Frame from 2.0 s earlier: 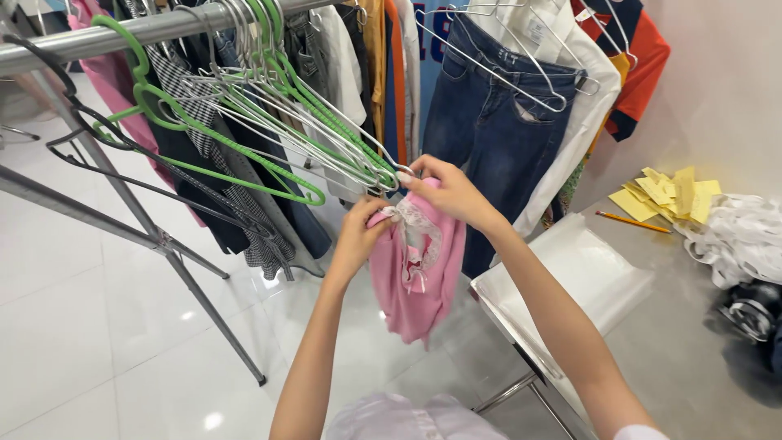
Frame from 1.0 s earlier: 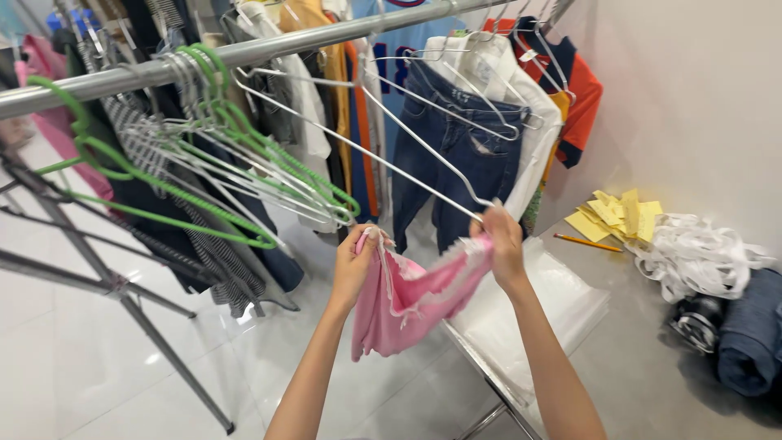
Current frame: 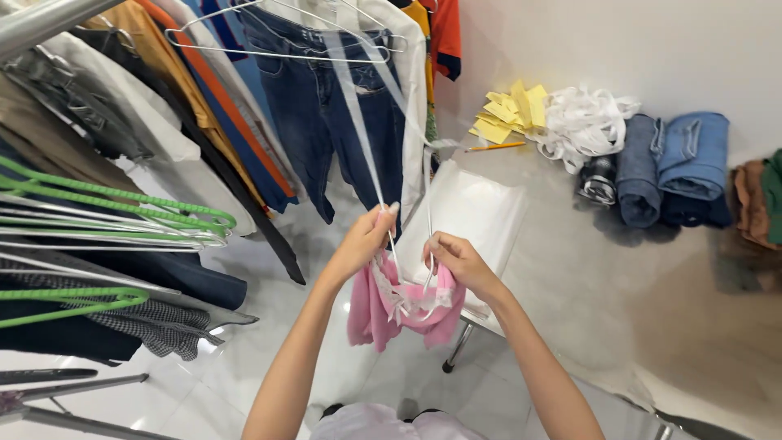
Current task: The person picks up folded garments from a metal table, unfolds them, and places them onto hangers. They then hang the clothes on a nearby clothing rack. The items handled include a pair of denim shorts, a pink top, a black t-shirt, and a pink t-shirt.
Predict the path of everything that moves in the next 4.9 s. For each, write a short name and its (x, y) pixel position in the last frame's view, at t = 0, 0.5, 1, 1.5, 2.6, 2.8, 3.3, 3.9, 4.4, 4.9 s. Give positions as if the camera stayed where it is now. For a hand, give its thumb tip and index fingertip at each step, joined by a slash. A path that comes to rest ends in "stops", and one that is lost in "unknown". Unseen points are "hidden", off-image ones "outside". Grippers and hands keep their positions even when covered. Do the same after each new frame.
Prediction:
pink lace-trimmed top: (407, 306) (429, 306) (431, 294) (410, 301) (390, 306) (384, 304) (390, 297) (400, 309) (415, 305) (407, 303)
white wire hanger: (391, 147) (490, 208) (575, 197) (491, 218) (429, 222) (420, 222) (429, 257) (424, 274) (439, 264) (429, 269)
left hand: (393, 208)/(394, 233) (389, 222)/(398, 230) (342, 215)/(352, 221) (332, 208)/(338, 219) (346, 217)/(351, 222) (357, 220)/(364, 226) (290, 205)/(311, 213) (297, 203)/(321, 208) (309, 209)/(316, 227) (299, 204)/(300, 230)
right hand: (428, 238)/(427, 256) (543, 215)/(519, 234) (605, 225)/(572, 239) (529, 219)/(524, 253) (464, 214)/(478, 248) (454, 215)/(469, 248) (462, 244)/(479, 272) (452, 256)/(479, 284) (470, 249)/(494, 275) (456, 255)/(480, 281)

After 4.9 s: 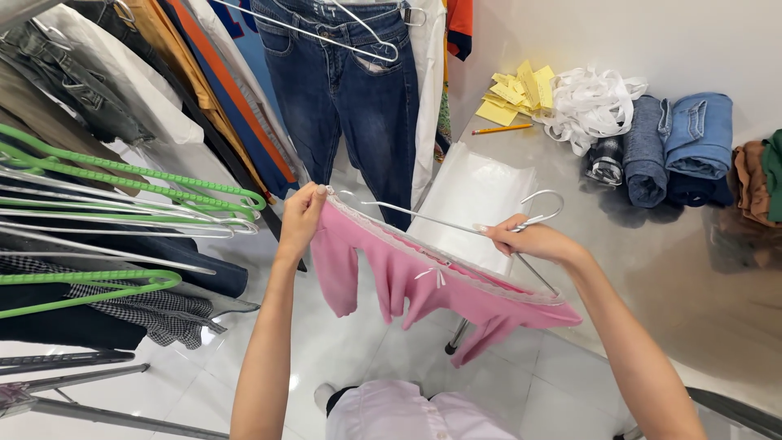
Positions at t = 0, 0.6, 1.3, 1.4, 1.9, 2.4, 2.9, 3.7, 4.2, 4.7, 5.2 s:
pink lace-trimmed top: (430, 281) (431, 284) (429, 286) (429, 281) (440, 286) (447, 290) (444, 296) (445, 292) (445, 291) (434, 280) (440, 297)
white wire hanger: (462, 244) (458, 247) (453, 248) (455, 245) (455, 257) (475, 230) (475, 234) (473, 232) (470, 235) (461, 235) (443, 247)
left hand: (321, 184)/(321, 211) (317, 185)/(318, 212) (327, 180)/(324, 213) (326, 185)/(322, 215) (344, 185)/(333, 211) (351, 201)/(359, 212) (355, 229)/(368, 230) (356, 220)/(368, 214) (353, 208)/(357, 210) (324, 186)/(325, 197) (357, 211)/(360, 185)
right hand: (482, 232)/(506, 257) (485, 237)/(508, 260) (472, 235)/(499, 261) (481, 232)/(504, 255) (469, 240)/(498, 259) (505, 219)/(528, 240) (501, 219)/(528, 242) (498, 218)/(526, 243) (493, 222)/(522, 245) (488, 224)/(514, 246) (440, 237)/(461, 254)

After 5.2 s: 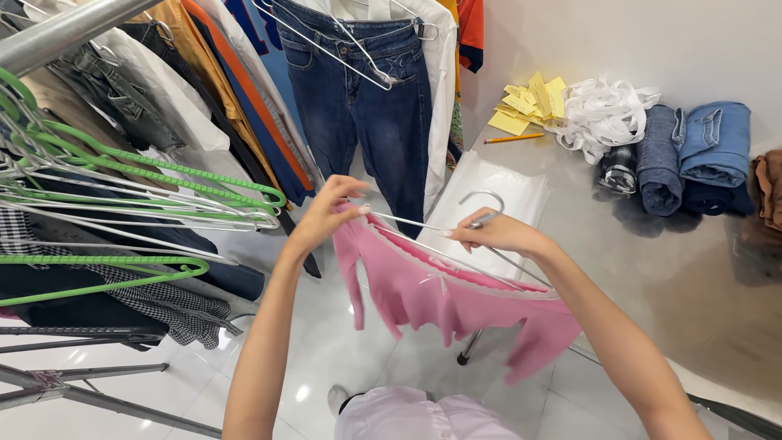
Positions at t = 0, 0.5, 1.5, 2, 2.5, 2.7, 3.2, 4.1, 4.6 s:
pink lace-trimmed top: (446, 296) (449, 297) (408, 239) (442, 225) (399, 146) (368, 114) (335, 89) (466, 178) (466, 178)
white wire hanger: (450, 247) (460, 241) (389, 163) (414, 139) (374, 63) (353, 23) (329, 7) (333, 59) (333, 59)
thin white wire hanger: (332, 42) (332, 42) (332, 42) (312, 15) (306, 25) (304, 27) (300, 35) (308, 35) (351, 79)
left hand: (369, 213)/(372, 188) (372, 216)/(364, 214) (345, 149)/(346, 144) (365, 85)/(384, 92) (337, 55)/(357, 59) (341, 56)/(353, 62) (338, 63)/(357, 69) (346, 95)/(375, 88) (509, 154)/(532, 153)
right hand: (446, 237)/(467, 254) (452, 230)/(454, 239) (455, 186)/(459, 197) (463, 157)/(468, 165) (416, 78)/(419, 85) (395, 50)/(397, 57) (364, 24)/(366, 33) (455, 64)/(465, 51) (728, 211)/(726, 212)

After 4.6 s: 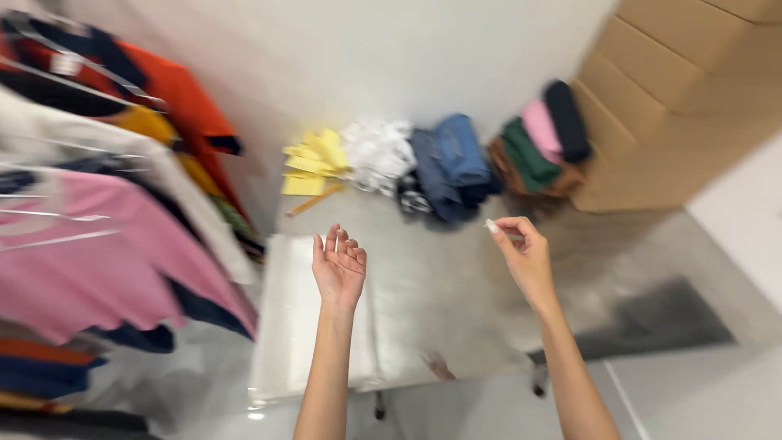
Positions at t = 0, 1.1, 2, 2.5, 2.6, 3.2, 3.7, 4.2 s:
black printed t-shirt: (566, 120) (566, 120) (566, 120) (556, 159) (529, 188) (447, 277) (479, 334) (568, 393)
left hand: (314, 236)/(334, 227) (499, 186)/(504, 189) (522, 172)/(527, 175) (534, 173)/(527, 181) (524, 171)/(513, 175) (443, 268)/(433, 260) (465, 314)/(460, 304) (489, 394)/(481, 389)
right hand: (492, 227)/(492, 227) (589, 208)/(585, 224) (573, 144)/(567, 154) (578, 190)/(584, 180) (562, 217)/(563, 202) (490, 285)/(480, 285) (499, 318)/(496, 302) (649, 337)/(631, 327)

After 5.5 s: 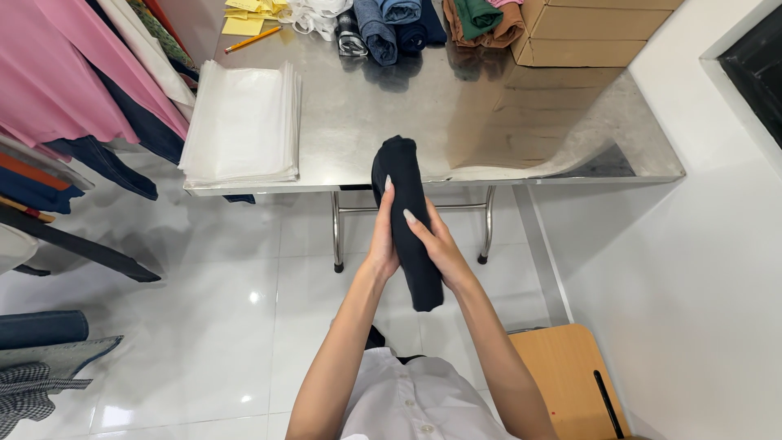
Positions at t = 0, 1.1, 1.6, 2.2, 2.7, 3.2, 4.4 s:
black printed t-shirt: (408, 222) (394, 224) (387, 223) (378, 212) (387, 215) (422, 263) (195, 242)
left hand: (394, 177)/(416, 186) (355, 178)/(377, 182) (369, 188)/(353, 188) (354, 184)/(347, 187) (376, 184)/(339, 185) (415, 231)/(408, 210) (68, 212)/(81, 205)
right hand: (404, 212)/(408, 184) (410, 207)/(413, 190) (441, 193)/(433, 188) (398, 205)/(450, 172) (427, 182)/(422, 167) (411, 226)/(411, 202) (220, 144)/(218, 152)

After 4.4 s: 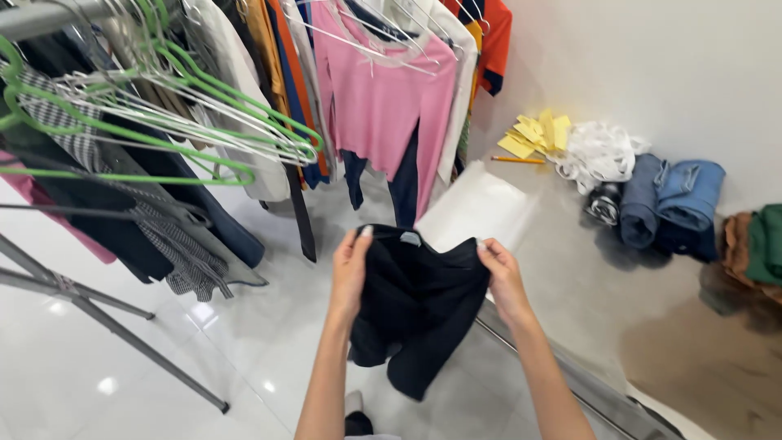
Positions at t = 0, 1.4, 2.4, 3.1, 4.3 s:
thin white wire hanger: (367, 43) outside outside (530, 145) outside
black printed t-shirt: (413, 306) (367, 132) (366, 126) (408, 229) outside
left hand: (366, 234)/(373, 231) (338, 68)/(337, 83) (326, 56)/(328, 76) (391, 168)/(390, 181) outside
right hand: (480, 248)/(473, 252) (411, 55)/(419, 35) (419, 67)/(425, 82) (511, 239)/(499, 264) outside

